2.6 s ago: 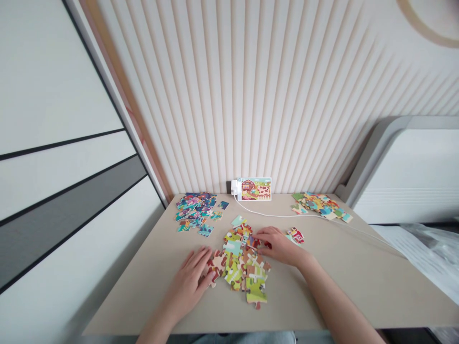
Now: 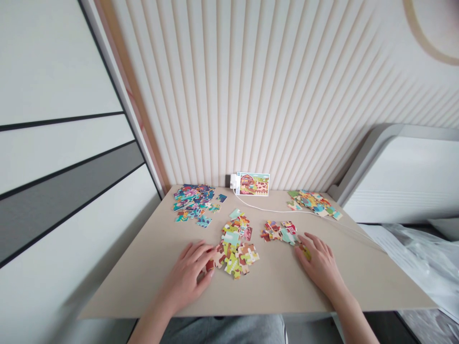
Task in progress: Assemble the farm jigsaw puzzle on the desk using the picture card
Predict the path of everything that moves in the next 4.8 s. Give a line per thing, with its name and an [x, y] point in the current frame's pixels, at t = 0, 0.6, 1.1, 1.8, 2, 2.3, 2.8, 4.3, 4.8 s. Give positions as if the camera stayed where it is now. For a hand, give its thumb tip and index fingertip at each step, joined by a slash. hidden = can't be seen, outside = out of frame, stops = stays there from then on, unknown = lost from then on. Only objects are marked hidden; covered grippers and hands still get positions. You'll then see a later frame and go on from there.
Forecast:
red barn puzzle piece: hidden hidden [231, 240] [231, 240] [231, 240] [231, 240] [231, 240] [244, 232] [249, 221]
red striped puzzle piece: hidden hidden hidden [238, 222] [240, 222] [246, 226] [259, 229] hidden hidden
right hand: [300, 248]/[298, 237] [233, 251]/[227, 230] [249, 236]/[244, 230] [246, 229]/[241, 224] [247, 229]/[245, 230] [254, 232]/[252, 229] [260, 233]/[261, 235] [250, 239]/[248, 229] [256, 223]/[258, 224]

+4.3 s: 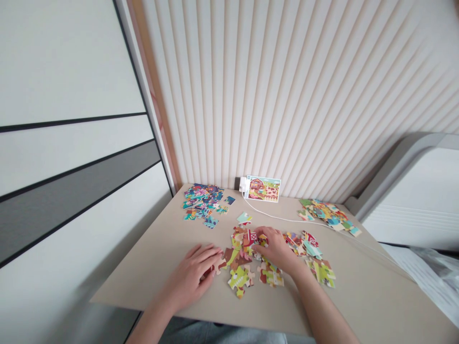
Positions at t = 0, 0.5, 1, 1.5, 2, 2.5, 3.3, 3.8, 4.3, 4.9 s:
red barn puzzle piece: [250, 238] [256, 227] [259, 233] [228, 243] [223, 251] [215, 249] [215, 253] stops
brown puzzle piece with pink pig: hidden hidden hidden hidden hidden [240, 257] [243, 262] [253, 262] [266, 267] [266, 267]
left hand: [211, 269]/[226, 257] [211, 269]/[225, 257] [211, 266]/[214, 242] [205, 269]/[207, 244] [215, 288]/[228, 260] [214, 282]/[224, 267] [242, 303]/[247, 274] [240, 299]/[248, 277] [241, 299]/[251, 277] [249, 232]/[250, 224]
right hand: [255, 246]/[255, 235] [263, 230]/[266, 231] [266, 233]/[267, 233] [238, 248]/[235, 242] [237, 272]/[225, 259] [252, 258]/[246, 257] [249, 264]/[249, 261] [262, 256]/[254, 249] [284, 243]/[281, 231] unknown

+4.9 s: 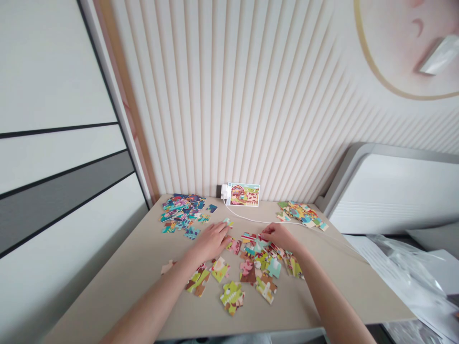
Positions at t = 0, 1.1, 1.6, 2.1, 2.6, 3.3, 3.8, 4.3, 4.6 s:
red barn window puzzle piece: hidden [285, 236] [285, 236] [288, 237] [284, 229] [244, 256] stops
left hand: [232, 237]/[233, 229] [230, 242]/[233, 221] [229, 241]/[231, 227] [228, 245]/[232, 232] [224, 235]/[225, 225] [227, 240]/[227, 229] stops

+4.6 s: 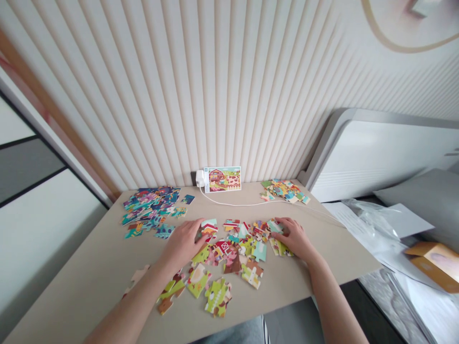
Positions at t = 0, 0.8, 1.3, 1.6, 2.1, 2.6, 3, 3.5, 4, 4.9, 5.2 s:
pale blue sky puzzle piece: [275, 226] [281, 216] [279, 216] [278, 217] [277, 219] [267, 209] [263, 214] stops
right hand: [273, 233]/[274, 220] [280, 222]/[283, 207] [280, 220]/[287, 205] [279, 223]/[281, 208] [282, 218]/[278, 214] [266, 209]/[265, 203] [268, 218]/[264, 215] [268, 217]/[264, 210] [283, 241]/[285, 225] [278, 245]/[278, 231] [275, 250]/[274, 232]

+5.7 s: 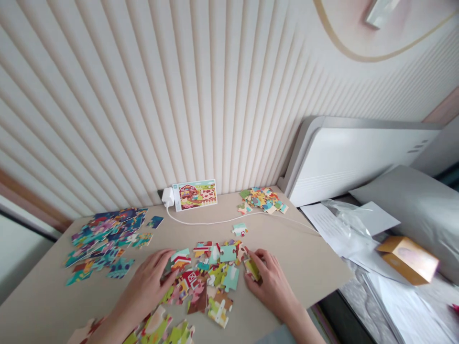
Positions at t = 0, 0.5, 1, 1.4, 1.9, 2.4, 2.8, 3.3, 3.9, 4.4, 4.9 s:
green and brown puzzle section: [251, 269] [251, 263] [231, 278] [227, 276] [192, 288] [205, 275] [262, 271] [214, 311] [271, 255] [261, 265] [261, 265]
cream and brown puzzle piece: hidden hidden hidden [212, 282] [166, 295] [144, 305] [62, 342] outside outside outside outside
left hand: [175, 269]/[176, 254] [191, 271]/[195, 250] [226, 274]/[228, 267] [217, 282]/[219, 271] [166, 294]/[174, 277] [142, 302]/[152, 280] [60, 341]/[77, 306] outside/[61, 338] outside/[74, 337] outside/[87, 329] outside/[149, 329]
right hand: [254, 274]/[249, 251] [251, 272]/[246, 252] [225, 295]/[225, 265] [226, 290]/[226, 262] [195, 288]/[197, 274] [208, 279]/[219, 250] [261, 273]/[269, 252] [211, 320]/[224, 279] [270, 257]/[280, 242] [238, 293]/[239, 273] outside

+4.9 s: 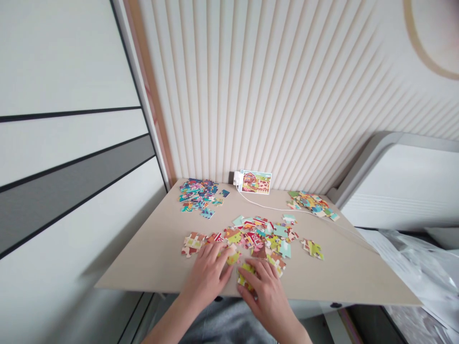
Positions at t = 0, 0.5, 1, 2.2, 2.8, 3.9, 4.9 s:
lime green puzzle section: [246, 275] [252, 279] [273, 239] [276, 235] [276, 235] hidden hidden
green and peach puzzle piece: [232, 254] [231, 258] [232, 260] [222, 249] [224, 251] [219, 257] [219, 257]
pink and green puzzle piece: hidden hidden hidden hidden hidden [233, 238] [213, 227]
left hand: [227, 263]/[233, 249] [228, 266]/[235, 252] [229, 268]/[235, 255] [220, 254]/[221, 244] [222, 258]/[223, 247] [236, 243]/[240, 233] [212, 226]/[215, 217]
right hand: [244, 288]/[238, 271] [253, 283]/[250, 264] [267, 242]/[266, 232] [243, 254]/[240, 238] [241, 245]/[238, 234] [268, 246]/[265, 233] [284, 273]/[277, 261]

